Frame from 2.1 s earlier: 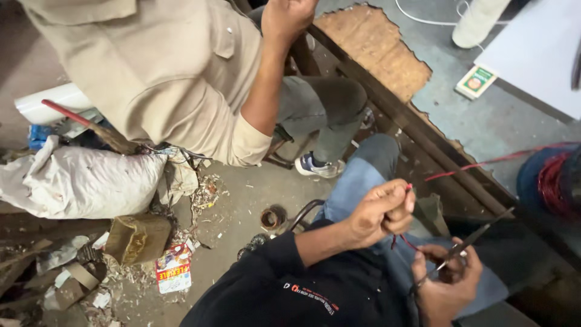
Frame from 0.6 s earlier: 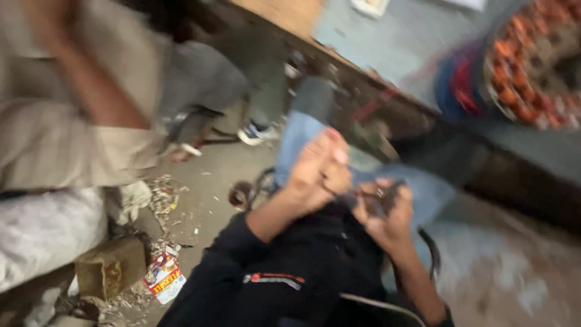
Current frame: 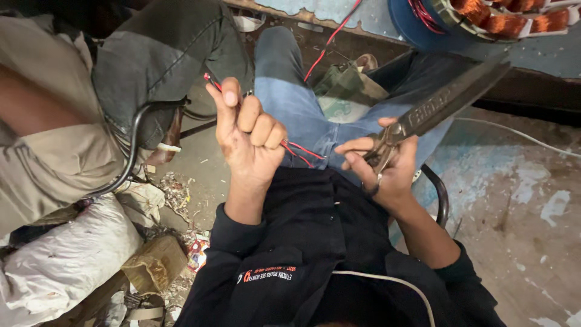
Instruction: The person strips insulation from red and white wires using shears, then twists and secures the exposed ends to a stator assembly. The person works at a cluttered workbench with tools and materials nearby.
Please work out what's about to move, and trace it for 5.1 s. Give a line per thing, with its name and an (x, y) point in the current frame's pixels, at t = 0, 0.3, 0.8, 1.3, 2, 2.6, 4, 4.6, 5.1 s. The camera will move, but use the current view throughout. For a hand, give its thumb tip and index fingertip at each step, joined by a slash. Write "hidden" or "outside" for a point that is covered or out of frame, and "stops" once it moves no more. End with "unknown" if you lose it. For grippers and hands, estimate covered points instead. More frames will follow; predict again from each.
large metal shears: (409, 125) (411, 138) (422, 135) (416, 134) (404, 142) (458, 142) (372, 147) (373, 144) (380, 133)
short twisted red wire piece: (283, 144) (294, 147) (287, 138) (307, 140) (295, 130) (355, 150) (353, 128) (352, 127) (353, 119)
left hand: (208, 91)/(231, 104) (222, 93)/(246, 109) (207, 89)/(234, 103) (235, 90)/(260, 107) (304, 145)/(293, 114) (348, 153)/(356, 147) (343, 148)/(348, 134) (342, 146)/(346, 133) (342, 136)/(347, 127)
right hand: (350, 156)/(381, 123) (335, 176)/(375, 136) (345, 158)/(383, 128) (336, 160)/(373, 131) (350, 148)/(359, 142) (371, 147)/(418, 130) (359, 150)/(397, 130) (363, 143)/(396, 127) (367, 142)/(406, 119)

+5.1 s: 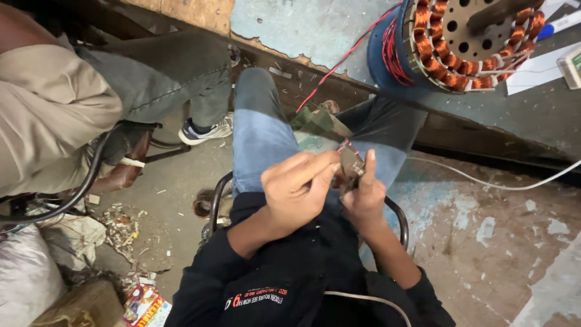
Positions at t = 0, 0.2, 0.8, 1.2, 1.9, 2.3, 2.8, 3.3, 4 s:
large metal shears: (352, 163) (403, 166) (451, 172) (470, 176) (359, 172) (354, 174) (348, 172) (354, 166) (457, 159)
left hand: (331, 162)/(337, 154) (333, 157)/(336, 149) (333, 161)/(332, 152) (332, 163)/(338, 153) (322, 171)/(337, 156) (329, 172)/(339, 161) (329, 167)/(330, 157) (333, 161)/(335, 155) (336, 157)/(335, 153)
right hand: (340, 172)/(373, 152) (346, 191)/(391, 148) (354, 161)/(411, 144) (357, 161)/(420, 141) (326, 204)/(369, 157) (340, 179)/(373, 159) (339, 171)/(371, 158) (343, 169)/(377, 154) (364, 159)/(434, 129)

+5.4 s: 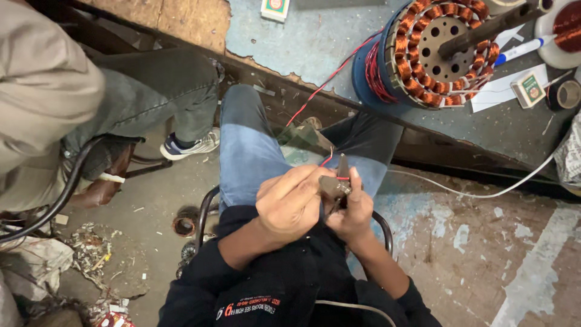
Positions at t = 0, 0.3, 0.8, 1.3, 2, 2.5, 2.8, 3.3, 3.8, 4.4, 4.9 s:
large metal shears: (337, 185) (336, 183) (402, 166) (435, 167) (342, 184) (334, 171) (334, 172) (491, 153) (502, 122) (504, 79) (504, 79)
short twisted red wire piece: (327, 165) (325, 163) (324, 160) (325, 158) (326, 160) (323, 159) (325, 161) (315, 175) (311, 170) (328, 155) (345, 168)
left hand: (313, 183)/(326, 172) (318, 177)/(320, 170) (322, 170)/(323, 162) (321, 172)/(326, 162) (315, 185)/(328, 167) (313, 180)/(323, 167) (320, 175)/(323, 168) (318, 166)/(323, 160) (312, 146)/(322, 144) (322, 148)/(333, 145) (337, 171)/(339, 164)
right hand: (325, 190)/(356, 168) (326, 184)/(358, 171) (345, 178)/(389, 149) (345, 172)/(398, 155) (316, 230)/(347, 175) (325, 189)/(349, 167) (326, 186)/(354, 167) (437, 171)/(500, 152) (459, 151)/(516, 129) (453, 137)/(464, 128) (349, 175)/(353, 170)

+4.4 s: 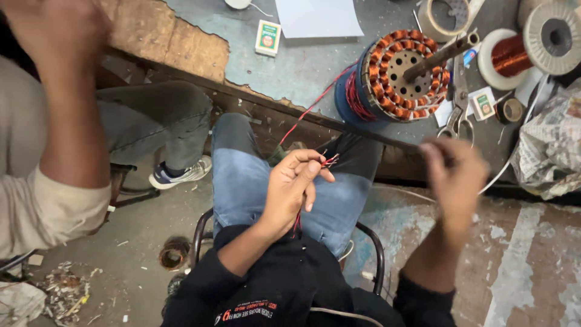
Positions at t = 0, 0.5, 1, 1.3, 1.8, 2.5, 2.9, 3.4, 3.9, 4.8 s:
short twisted red wire piece: (318, 169) (334, 181) (326, 175) (332, 183) (336, 189) (334, 179) (335, 173) (328, 158) (330, 147) (378, 139)
left hand: (313, 163)/(321, 160) (327, 183)/(328, 177) (317, 177)/(319, 171) (322, 185)/(323, 178) (325, 193)/(326, 187) (330, 196)/(343, 194) (333, 199)/(338, 193) (343, 180)/(349, 176) (351, 173)/(352, 166) (390, 139)/(423, 122)
right hand: (424, 149)/(432, 142) (338, 187)/(341, 182) (353, 174)/(364, 156) (337, 193)/(343, 178) (345, 185)/(349, 185) (352, 203)/(359, 191) (351, 194)/(360, 184) (359, 185)/(369, 173) (367, 175)/(372, 164) (393, 164)/(409, 158)

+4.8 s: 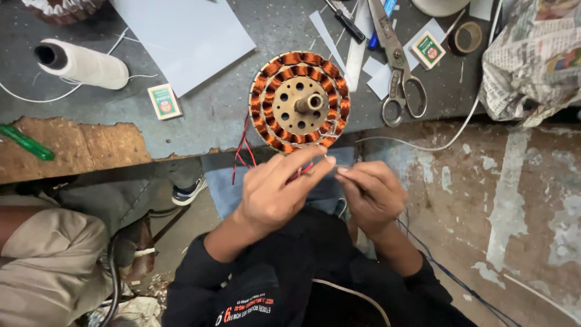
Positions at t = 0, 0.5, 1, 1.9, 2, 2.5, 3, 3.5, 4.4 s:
short twisted red wire piece: (304, 170) (309, 159) (311, 159) stops
left hand: (309, 175)/(328, 158) (311, 171)/(331, 154) (312, 167)/(330, 155) (316, 166)/(330, 154) (316, 166)/(330, 154) (318, 163)/(329, 154) stops
right hand: (337, 172)/(346, 168) (343, 163)/(352, 166) (349, 161)/(352, 156) (326, 173)/(334, 172) (335, 172)/(342, 172) (341, 152)/(351, 148) (332, 172)/(339, 171) (356, 158)/(347, 163) (339, 160)/(345, 155)

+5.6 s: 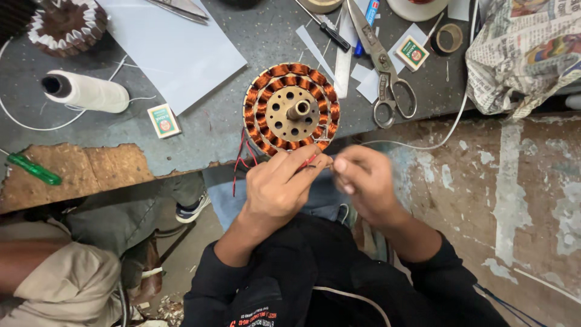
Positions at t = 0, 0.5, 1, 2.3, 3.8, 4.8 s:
right hand: (333, 167)/(345, 151) (334, 161)/(338, 160) (336, 163)/(343, 163) (337, 167)/(335, 150) (329, 170)/(331, 161) (326, 164)/(338, 149)

